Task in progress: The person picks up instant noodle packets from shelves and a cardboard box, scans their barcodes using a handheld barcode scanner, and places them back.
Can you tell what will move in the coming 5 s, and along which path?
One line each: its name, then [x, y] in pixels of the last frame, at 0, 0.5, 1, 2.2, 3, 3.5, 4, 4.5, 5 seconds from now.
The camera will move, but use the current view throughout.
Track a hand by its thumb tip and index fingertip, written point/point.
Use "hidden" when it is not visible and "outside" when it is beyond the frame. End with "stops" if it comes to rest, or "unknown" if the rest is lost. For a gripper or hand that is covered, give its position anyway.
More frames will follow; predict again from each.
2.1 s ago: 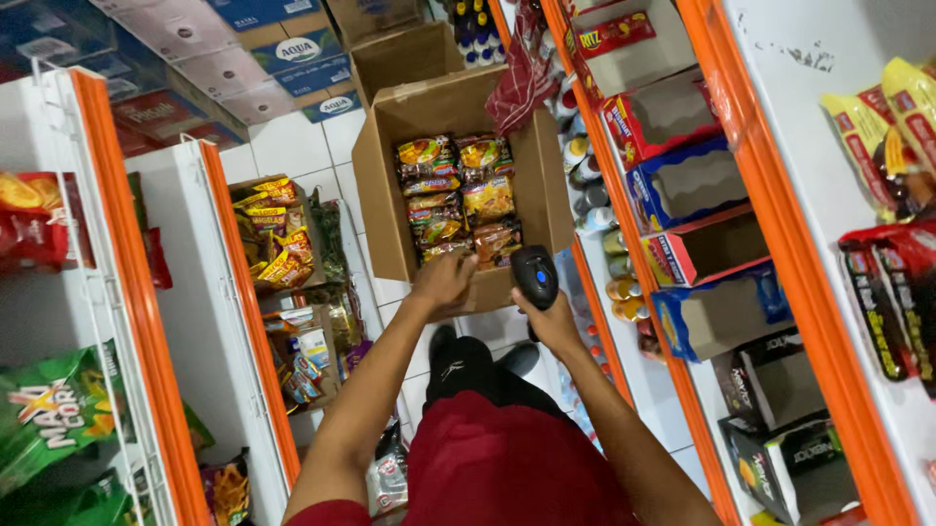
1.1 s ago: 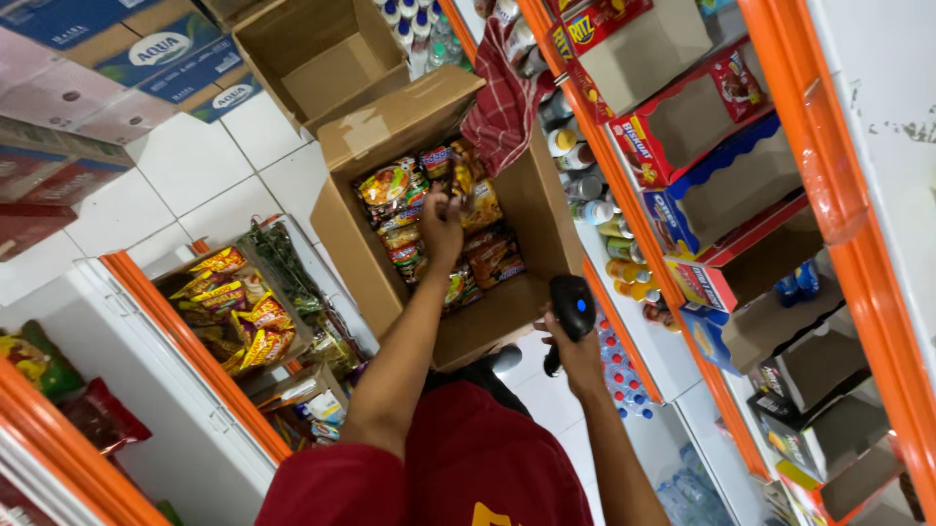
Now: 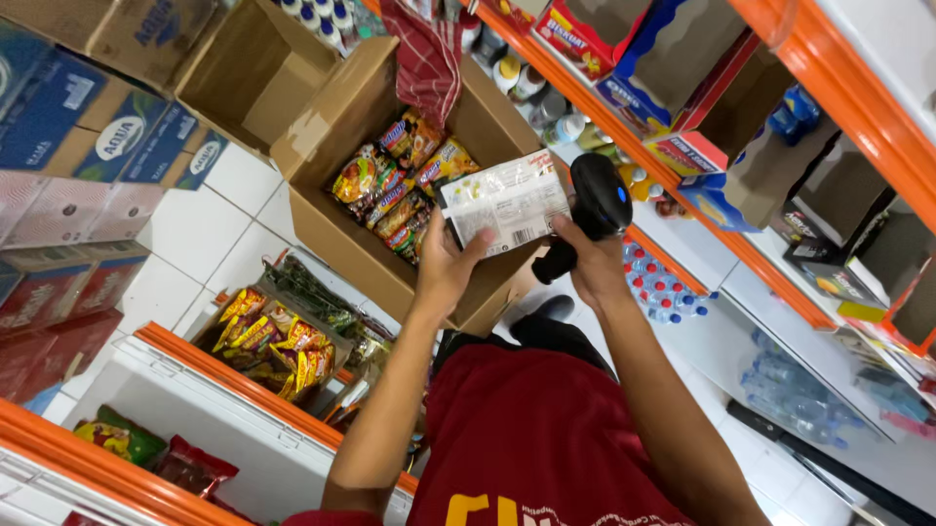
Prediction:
black handheld barcode scanner: [597, 200] [631, 218] [659, 232] [705, 351] outside outside outside outside outside
dark Indomie noodle packet: [506, 203] [524, 215] [535, 215] [608, 257] [873, 439] outside outside outside outside
left hand: [490, 234]/[469, 194] [510, 230]/[501, 196] [532, 236]/[528, 203] [646, 289]/[644, 263] outside outside outside outside outside
right hand: [556, 223]/[574, 199] [594, 239]/[599, 223] [603, 250]/[622, 236] [673, 347]/[675, 344] [927, 520]/[931, 497] outside outside outside outside

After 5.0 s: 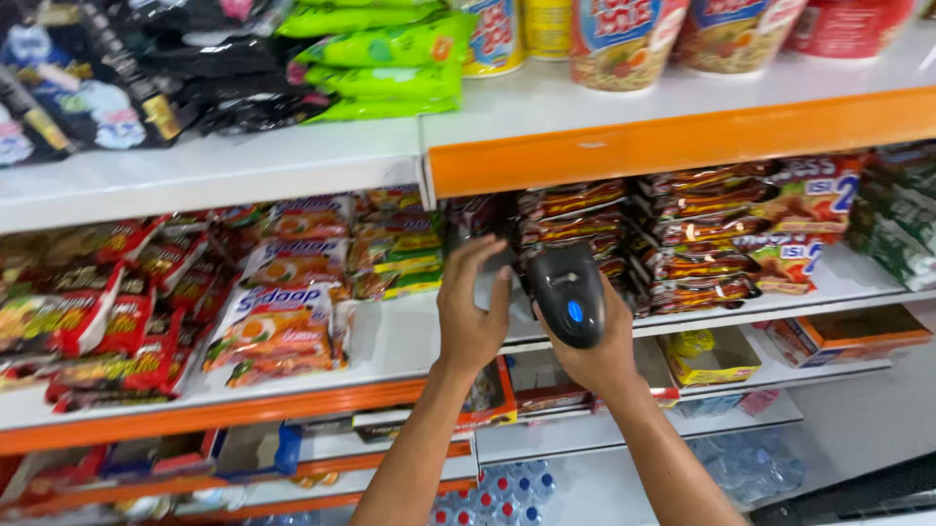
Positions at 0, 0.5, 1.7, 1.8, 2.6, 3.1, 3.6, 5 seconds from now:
black handheld barcode scanner: [566, 294] [372, 482] outside outside outside outside [252, 523] outside
left hand: [500, 269]/[492, 242] outside outside outside outside outside outside outside
right hand: [539, 313]/[563, 277] [343, 517]/[336, 490] outside outside outside outside outside outside

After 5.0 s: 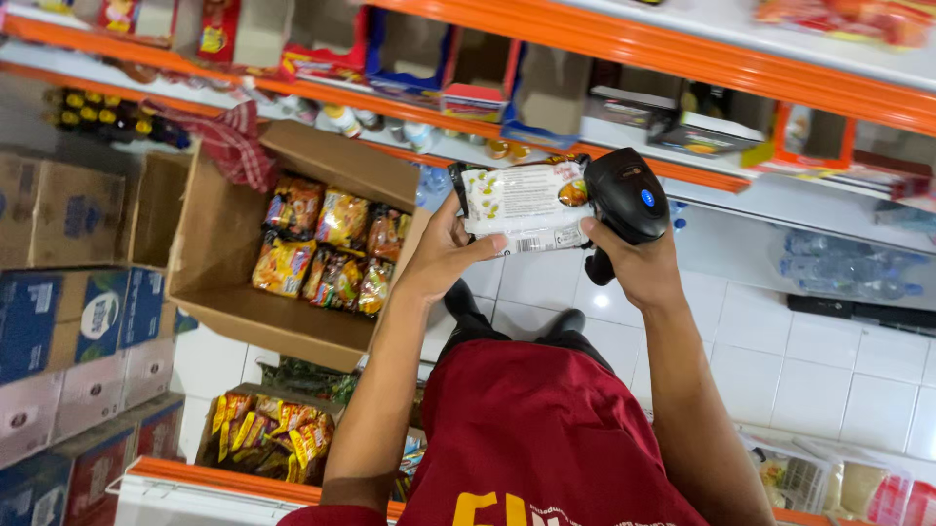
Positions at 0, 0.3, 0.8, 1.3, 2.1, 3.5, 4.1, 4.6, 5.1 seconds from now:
black handheld barcode scanner: [626, 197] [676, 245] [750, 296] [759, 314] outside outside outside outside outside
dark Indomie noodle packet: [522, 206] [574, 185] [715, 205] [745, 214] outside hidden hidden outside outside
left hand: [504, 244]/[493, 183] [562, 226]/[538, 171] [689, 244]/[663, 182] [705, 253]/[690, 190] outside outside outside outside outside
right hand: [582, 229]/[598, 191] [647, 258]/[650, 257] [728, 322]/[732, 315] [734, 336]/[735, 339] outside outside outside outside outside

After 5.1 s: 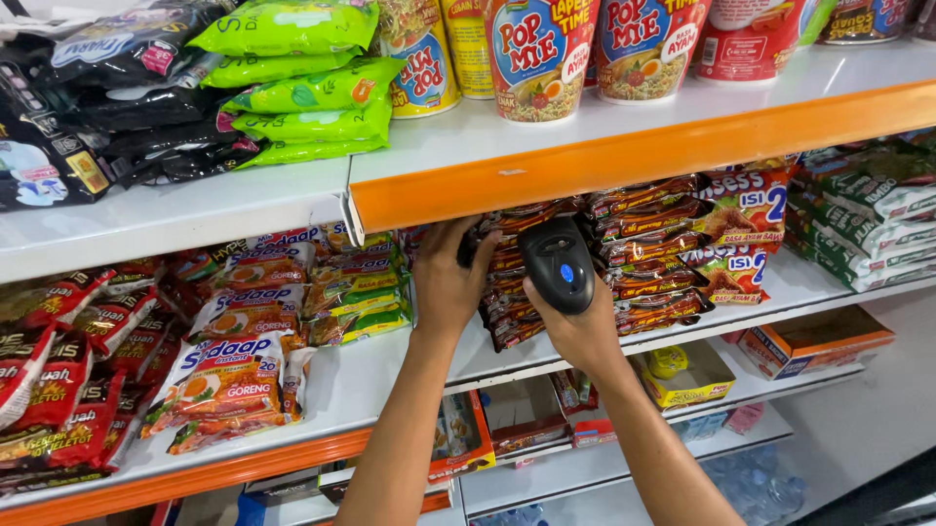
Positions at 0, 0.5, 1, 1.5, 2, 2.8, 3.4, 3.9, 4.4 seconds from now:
black handheld barcode scanner: [557, 266] [563, 349] outside outside outside outside outside outside outside
dark Indomie noodle packet: [505, 226] [503, 253] hidden hidden hidden hidden hidden hidden hidden
left hand: [494, 234]/[475, 214] [462, 346]/[435, 308] outside outside outside outside outside outside outside
right hand: [528, 283]/[540, 271] [525, 365]/[534, 343] outside outside outside outside outside outside outside

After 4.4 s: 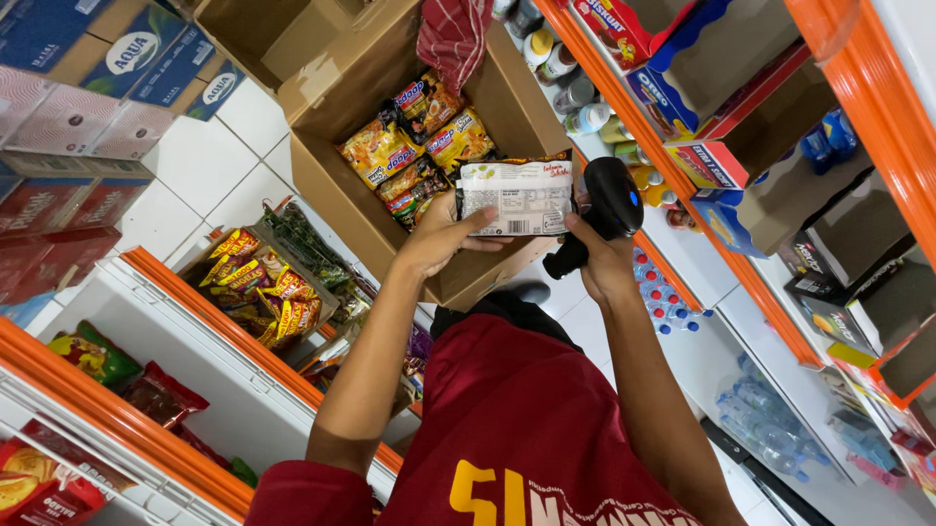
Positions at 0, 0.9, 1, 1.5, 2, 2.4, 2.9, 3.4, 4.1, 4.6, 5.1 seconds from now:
black handheld barcode scanner: [611, 200] [615, 249] [594, 260] [579, 294] [663, 336] [723, 426] outside outside outside outside [757, 417]
dark Indomie noodle packet: [515, 197] [528, 192] [532, 186] [569, 208] [620, 255] [746, 390] [849, 508] outside outside outside hidden
left hand: [494, 211]/[500, 193] [507, 210]/[507, 183] [512, 206]/[513, 184] [544, 224]/[546, 206] [582, 273]/[587, 254] [677, 427]/[739, 376] [805, 474]/[823, 443] outside outside outside [701, 379]/[706, 374]
right hand: [568, 221]/[583, 198] [590, 256]/[589, 254] [573, 274]/[573, 274] [555, 306]/[562, 302] [626, 324]/[627, 330] [664, 390]/[720, 393] outside/[837, 505] outside outside outside [726, 418]/[729, 390]

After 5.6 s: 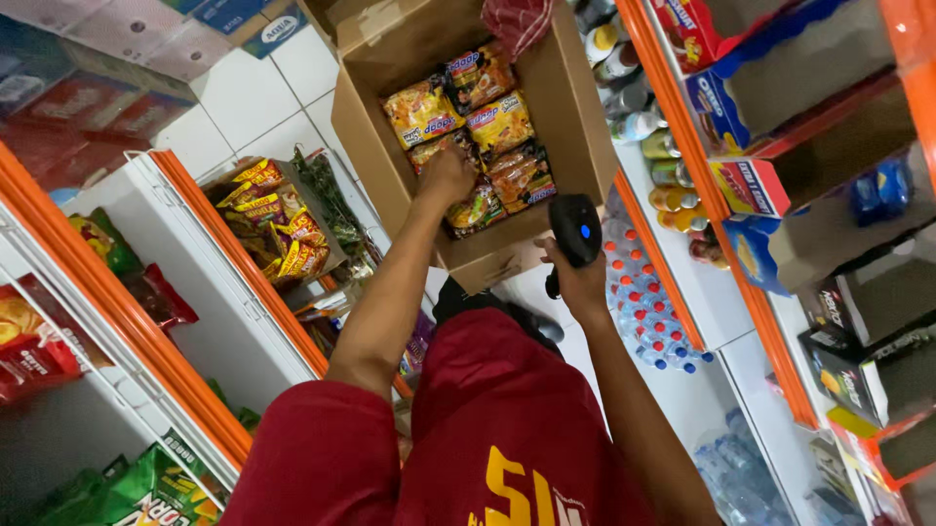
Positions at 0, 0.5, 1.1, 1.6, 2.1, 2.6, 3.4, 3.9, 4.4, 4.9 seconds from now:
black handheld barcode scanner: [575, 231] [564, 213] [573, 217] [607, 204] [627, 207] [654, 221] [684, 282] [731, 423] [728, 462] [753, 497]
dark Indomie noodle packet: [456, 161] [460, 159] [494, 128] [511, 204] [521, 204] [564, 181] [606, 222] [685, 346] [701, 391] [710, 405]
left hand: [469, 163]/[459, 157] [456, 162]/[448, 147] [492, 129]/[480, 123] [510, 184]/[506, 182] [511, 191]/[516, 177] [528, 177]/[539, 139] [562, 180]/[557, 183] [665, 292]/[655, 297] [709, 399]/[705, 384] [700, 392]/[701, 373]
right hand: [547, 245]/[548, 232] [537, 221]/[541, 207] [549, 220]/[556, 206] [567, 213]/[588, 198] [580, 219]/[600, 202] [621, 221]/[633, 212] [649, 267]/[665, 269] [708, 403]/[715, 402] [703, 435]/[710, 433] [717, 463]/[734, 472]

